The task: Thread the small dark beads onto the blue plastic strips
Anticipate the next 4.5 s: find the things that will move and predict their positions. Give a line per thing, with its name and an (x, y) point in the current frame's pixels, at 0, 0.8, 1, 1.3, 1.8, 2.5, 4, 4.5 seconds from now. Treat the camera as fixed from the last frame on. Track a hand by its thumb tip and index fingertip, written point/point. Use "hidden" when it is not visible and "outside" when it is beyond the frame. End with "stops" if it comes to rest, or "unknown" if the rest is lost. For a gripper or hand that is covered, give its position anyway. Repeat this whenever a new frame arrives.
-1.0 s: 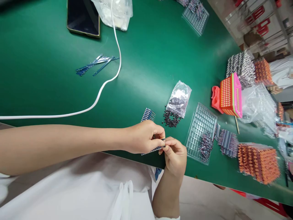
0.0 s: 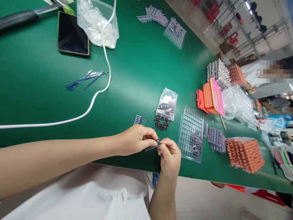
panel of blue plastic strips: (151, 147) (146, 157) (145, 160) (148, 149) (147, 143) (146, 139) (143, 134) (143, 134)
single blue plastic strip: (157, 142) (156, 152) (156, 151) (202, 139) (200, 138) hidden hidden hidden
left hand: (156, 143)/(155, 146) (154, 153)/(149, 156) (154, 154)/(150, 157) (157, 145)/(153, 147) (158, 138)/(154, 139) (158, 131)/(154, 132) (156, 122)/(152, 124) (156, 123)/(152, 125)
right hand: (160, 144)/(160, 145) (158, 154)/(157, 155) (163, 151)/(162, 151) (202, 139)/(202, 139) (202, 139)/(200, 136) (181, 159)/(183, 155) (162, 136)/(158, 130) (158, 140)/(153, 134)

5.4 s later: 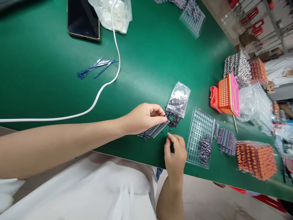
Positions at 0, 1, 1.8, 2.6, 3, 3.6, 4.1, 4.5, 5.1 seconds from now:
panel of blue plastic strips: (153, 130) (154, 130) (154, 130) (156, 132) (165, 145) (161, 142) (161, 141) (164, 147) (164, 146)
left hand: (169, 120)/(164, 121) (169, 120)/(165, 122) (168, 121)/(165, 122) (169, 122)/(165, 124) (173, 141)/(170, 142) (171, 147)/(170, 150) (171, 146)/(170, 148) (173, 143)/(168, 142) (171, 145)/(168, 145)
right hand: (170, 141)/(167, 133) (167, 139)/(165, 133) (163, 137)/(161, 132) (167, 135)/(164, 137) (176, 142)/(174, 144) (176, 141)/(176, 142) (176, 141)/(176, 142) (175, 143)/(175, 140) (173, 142)/(174, 140)

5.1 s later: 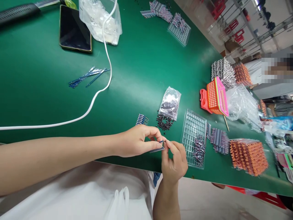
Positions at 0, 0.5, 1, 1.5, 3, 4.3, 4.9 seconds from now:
panel of blue plastic strips: (156, 149) (156, 148) (156, 148) (153, 150) (152, 145) (149, 152) (149, 153)
single blue plastic strip: hidden hidden hidden hidden (159, 137) (158, 141) (158, 143)
left hand: (162, 147)/(160, 147) (162, 143)/(159, 143) (163, 145)/(160, 143) (164, 143)/(159, 143) (161, 141)/(158, 143) (158, 145)/(154, 148) (157, 147)/(153, 151)
right hand: (166, 145)/(166, 142) (165, 145)/(164, 142) (165, 144)/(165, 142) (166, 147)/(165, 147) (163, 144)/(163, 145) (160, 147)/(160, 146) (159, 149)/(158, 149)

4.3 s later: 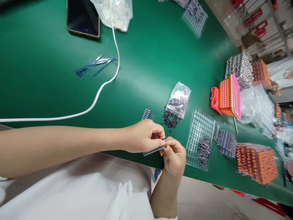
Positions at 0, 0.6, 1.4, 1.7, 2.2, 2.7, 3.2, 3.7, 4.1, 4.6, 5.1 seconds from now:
panel of blue plastic strips: (154, 150) (154, 151) (157, 144) (161, 142) (159, 151) (160, 141) (156, 132) stops
single blue plastic strip: (164, 139) (163, 141) (165, 137) (168, 142) (166, 149) (213, 144) hidden hidden hidden hidden hidden
left hand: (164, 143)/(160, 146) (163, 145)/(158, 149) (165, 139)/(161, 142) (165, 142)/(166, 140) (164, 150)/(162, 152) (168, 139)/(163, 141) (168, 126)/(163, 127) (169, 124)/(163, 125) (168, 123)/(163, 124) stops
right hand: (165, 145)/(165, 144) (164, 147)/(163, 147) (166, 142)/(164, 141) (171, 143)/(169, 143) (170, 149)/(167, 147) (217, 144)/(215, 143) (182, 143)/(180, 139) (172, 135)/(170, 132) (171, 134)/(168, 130) (165, 133)/(161, 127) (166, 136)/(163, 131)

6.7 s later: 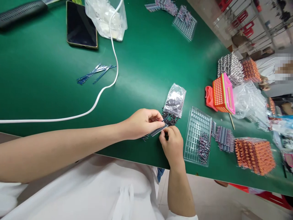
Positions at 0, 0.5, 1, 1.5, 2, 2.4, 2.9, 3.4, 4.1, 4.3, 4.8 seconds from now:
panel of blue plastic strips: (154, 132) (163, 142) (163, 140) (164, 143) (160, 143) (161, 143) (161, 143) (162, 139) stops
left hand: (167, 125)/(162, 127) (169, 141)/(168, 142) (169, 142)/(168, 143) (170, 143)/(168, 143) (170, 139)/(164, 138) (171, 139)/(165, 137) (170, 139)/(166, 138) stops
right hand: (164, 132)/(162, 133) (173, 139)/(172, 140) (173, 139)/(173, 138) (172, 140)/(175, 140) (172, 142)/(172, 139) (172, 141)/(174, 138) (172, 139)/(174, 138) (170, 139)/(170, 137) (172, 142)/(171, 141) stops

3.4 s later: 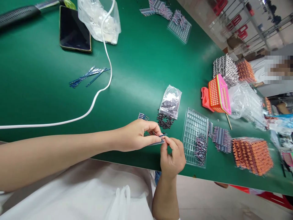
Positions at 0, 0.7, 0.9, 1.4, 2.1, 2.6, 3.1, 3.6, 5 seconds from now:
right hand: (165, 141)/(165, 138) (167, 143)/(166, 143) (166, 143)/(166, 143) (166, 143)/(165, 143) (166, 143)/(165, 143) (166, 143)/(165, 143) stops

